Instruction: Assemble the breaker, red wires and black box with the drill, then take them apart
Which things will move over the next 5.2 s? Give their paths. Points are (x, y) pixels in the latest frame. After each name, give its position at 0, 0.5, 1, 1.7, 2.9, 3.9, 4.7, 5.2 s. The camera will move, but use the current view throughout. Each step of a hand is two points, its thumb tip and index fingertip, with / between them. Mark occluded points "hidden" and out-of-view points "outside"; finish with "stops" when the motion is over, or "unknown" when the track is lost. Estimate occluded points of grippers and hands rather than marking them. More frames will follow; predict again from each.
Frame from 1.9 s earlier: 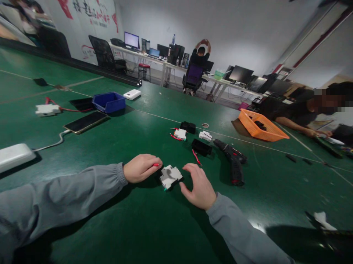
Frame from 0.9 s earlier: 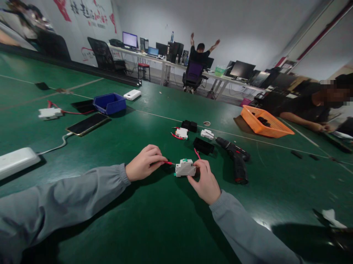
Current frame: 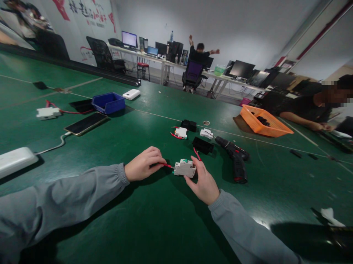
white circuit breaker with green switch: (184, 169) (183, 172) (194, 163) (191, 173) (187, 179) (180, 174) stops
short red wire: (165, 165) (162, 163) (167, 166) (169, 167) (170, 174) hidden hidden hidden
black cordless drill: (235, 153) (235, 153) (235, 153) (235, 153) (235, 153) (238, 153) (236, 163) (235, 163)
left hand: (162, 165)/(167, 164) (162, 165)/(168, 159) (162, 167)/(167, 166) (165, 166)/(167, 165) (166, 174)/(170, 174) (169, 173)/(172, 168) (169, 172)/(171, 170) (169, 173)/(172, 171)
right hand: (188, 176)/(191, 157) (186, 178)/(187, 167) (196, 165)/(196, 158) (192, 172)/(186, 166) (187, 178)/(187, 172) (233, 162)/(236, 159) (228, 166)/(232, 173) (232, 161)/(229, 164)

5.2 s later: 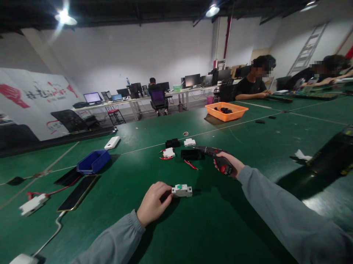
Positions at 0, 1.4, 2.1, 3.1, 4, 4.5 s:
white circuit breaker with green switch: (182, 191) (161, 172) (162, 172) (162, 173) (174, 191) (175, 188)
black cordless drill: (216, 156) (200, 183) (201, 184) (203, 178) (219, 156) (216, 153)
left hand: (172, 195)/(174, 192) (154, 179)/(154, 177) (155, 180)/(155, 178) (154, 180)/(154, 178) (163, 194)/(166, 190) (165, 193)/(167, 188)
right hand: (215, 155)/(215, 159) (196, 194)/(192, 197) (196, 194)/(193, 198) (203, 186)/(196, 191) (219, 151)/(215, 154) (193, 182)/(191, 169)

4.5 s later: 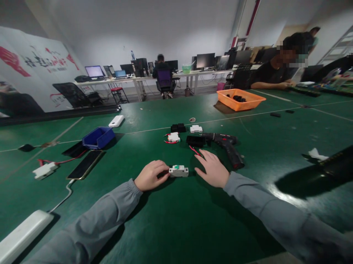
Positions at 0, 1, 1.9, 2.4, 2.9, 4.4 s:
white circuit breaker with green switch: (179, 172) (175, 165) stops
short red wire: (195, 151) (198, 165) (194, 164) (195, 163) (194, 164) (193, 167)
right hand: (197, 168)/(196, 156) (203, 165)/(202, 164) (202, 162)/(201, 163) (202, 163)/(200, 164) (202, 163)/(201, 165) (199, 164)/(199, 167)

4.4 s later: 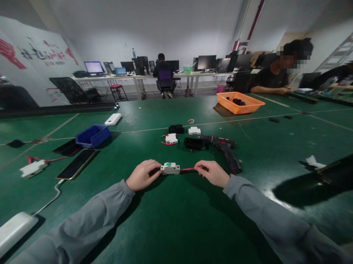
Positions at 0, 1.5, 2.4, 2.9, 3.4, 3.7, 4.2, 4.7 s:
white circuit breaker with green switch: (170, 169) (170, 168) (170, 168) (161, 167) (154, 169) stops
short red wire: (190, 169) (190, 172) (174, 167) stops
black cordless drill: (223, 145) (223, 145) (225, 149) (234, 128) (220, 156) (208, 166) (203, 177) (198, 175)
left hand: (161, 171)/(163, 168) (160, 171)/(162, 168) (161, 178)/(175, 168) (160, 172)/(167, 159) (154, 170)/(159, 163) (155, 170)/(157, 163) stops
right hand: (196, 168)/(196, 170) (199, 173)/(198, 169) (223, 155)/(224, 158) (228, 146)/(231, 144) (221, 162)/(213, 164) (213, 173)/(207, 185) (199, 183)/(197, 194) (187, 185)/(194, 197)

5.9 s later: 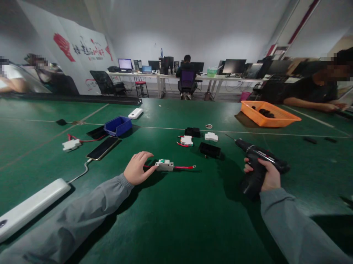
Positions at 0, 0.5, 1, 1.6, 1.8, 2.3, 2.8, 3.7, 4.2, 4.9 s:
white circuit breaker with green switch: (164, 166) (166, 165) (165, 165) (167, 166) (171, 165) hidden hidden hidden hidden hidden
black cordless drill: (260, 159) (257, 162) (255, 162) (253, 160) stops
black plastic box: (210, 150) (210, 150) (210, 150) (210, 150) (210, 150) (210, 150) (210, 150) (210, 150) (210, 150) (215, 165)
small metal screw: (205, 156) (205, 156) (205, 156) (205, 156) (205, 156) (205, 156) (205, 156) (213, 167) hidden hidden
left hand: (156, 166)/(155, 156) (157, 167)/(159, 162) (157, 167)/(158, 164) (160, 164)/(162, 152) (176, 166)/(178, 158) (177, 170)/(178, 167) stops
right hand: (257, 160)/(252, 155) (254, 160)/(249, 156) (254, 160)/(248, 157) (252, 159)/(247, 157) (252, 158)/(247, 156) (255, 159)/(247, 159) unknown

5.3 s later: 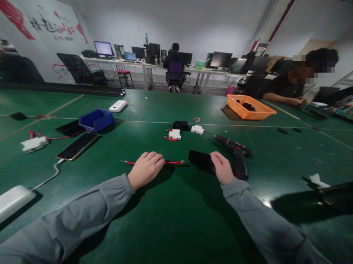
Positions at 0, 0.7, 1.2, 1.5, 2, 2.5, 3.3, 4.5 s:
black plastic box: (202, 161) (194, 166) (192, 165) (193, 169) stops
right hand: (210, 155)/(208, 159) (203, 170)/(205, 169) (201, 170)/(202, 169) (196, 176)/(193, 163) (193, 177)/(191, 161) (211, 160)/(210, 157) (210, 164)/(211, 164) (207, 162)/(209, 163)

